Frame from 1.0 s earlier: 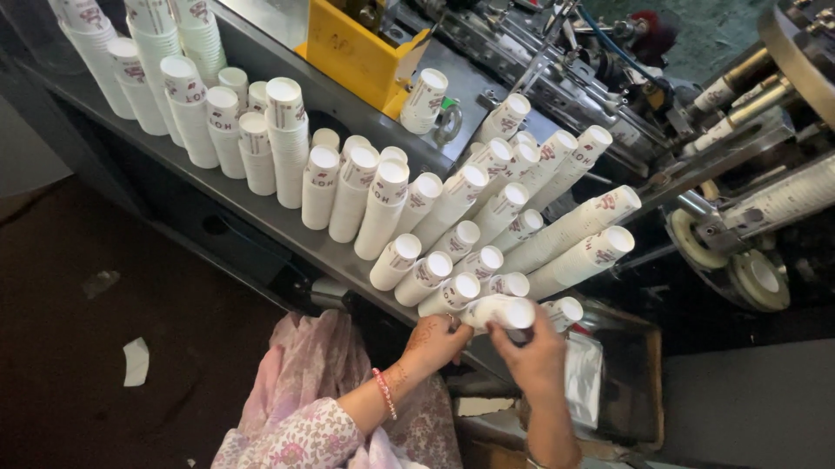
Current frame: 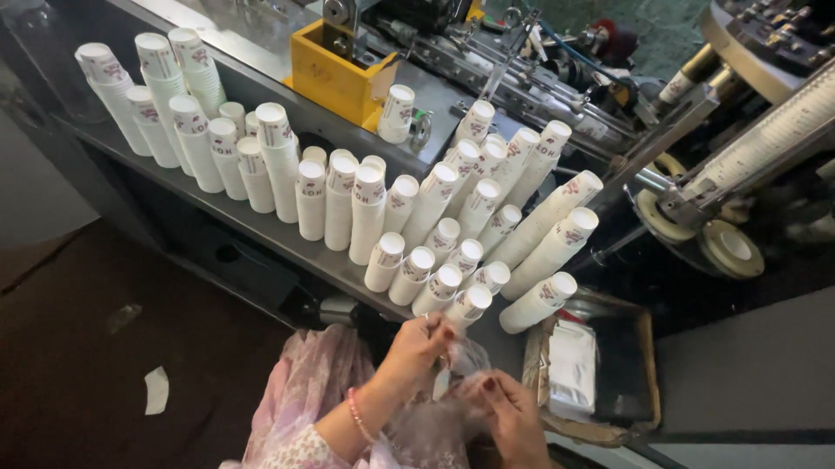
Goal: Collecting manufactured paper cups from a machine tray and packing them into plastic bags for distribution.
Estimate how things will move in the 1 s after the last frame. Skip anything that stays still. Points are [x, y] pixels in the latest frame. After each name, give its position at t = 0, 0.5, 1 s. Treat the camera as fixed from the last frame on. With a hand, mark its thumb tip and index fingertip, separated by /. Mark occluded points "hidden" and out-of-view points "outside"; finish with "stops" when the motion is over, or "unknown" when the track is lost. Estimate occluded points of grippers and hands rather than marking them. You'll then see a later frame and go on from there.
clear plastic bag: [450, 401] [490, 405] [477, 404]
left hand: [452, 327]/[448, 337] [462, 349]/[470, 342] [479, 386]/[471, 387]
right hand: [486, 382]/[469, 389] [490, 376]/[489, 359] [471, 353]/[472, 361]

